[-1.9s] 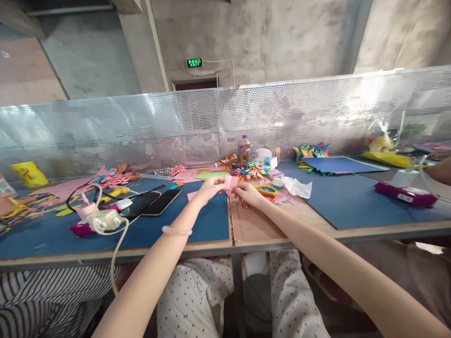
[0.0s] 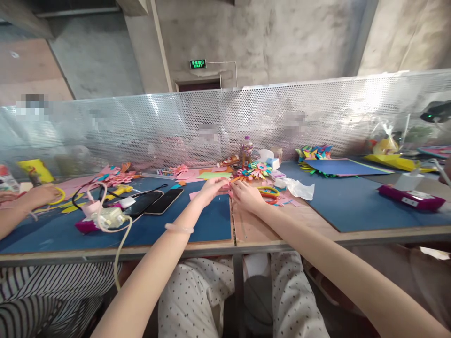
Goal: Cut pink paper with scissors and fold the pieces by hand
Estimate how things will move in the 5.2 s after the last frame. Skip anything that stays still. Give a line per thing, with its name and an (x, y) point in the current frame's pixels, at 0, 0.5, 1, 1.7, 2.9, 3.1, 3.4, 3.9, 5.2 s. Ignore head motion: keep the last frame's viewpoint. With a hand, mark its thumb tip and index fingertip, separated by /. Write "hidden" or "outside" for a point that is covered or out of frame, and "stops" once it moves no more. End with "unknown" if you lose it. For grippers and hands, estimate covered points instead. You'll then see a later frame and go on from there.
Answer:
left hand: (229, 181)/(230, 181) (233, 186)/(232, 184) (233, 186)/(230, 183) (235, 188)/(235, 185) (233, 188)/(227, 181) (233, 187)/(228, 180) (233, 188)/(230, 182) (232, 188)/(230, 184) (237, 190)/(233, 183)
right hand: (233, 193)/(229, 185) (234, 187)/(233, 188) (238, 186)/(235, 187) (238, 186)/(235, 187) (236, 187)/(236, 192) (235, 188)/(236, 192) (236, 188)/(237, 192) (235, 188)/(236, 193) (236, 186)/(233, 187)

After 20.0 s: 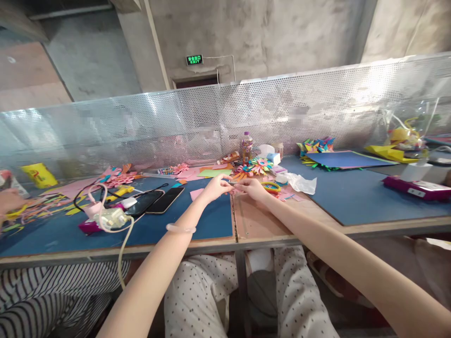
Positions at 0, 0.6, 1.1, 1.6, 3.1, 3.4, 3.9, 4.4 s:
left hand: (235, 188)/(233, 181) (236, 188)/(234, 190) (235, 186)/(235, 187) (233, 185)/(233, 187) (231, 182)/(232, 185) stops

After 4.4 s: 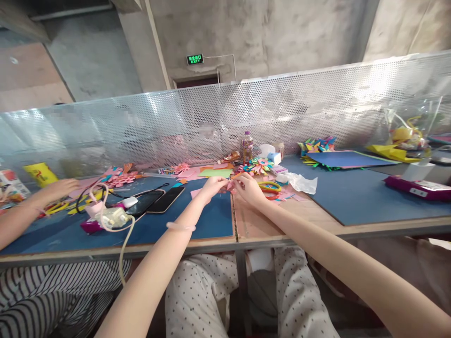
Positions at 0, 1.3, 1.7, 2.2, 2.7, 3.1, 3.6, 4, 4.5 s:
right hand: (236, 182)/(231, 183) (233, 191)/(234, 196) (232, 192)/(233, 195) (232, 189)/(233, 193) (234, 186)/(234, 190) (232, 188)/(232, 184) (234, 185)/(230, 186) (234, 182)/(233, 183) (234, 183)/(234, 184)

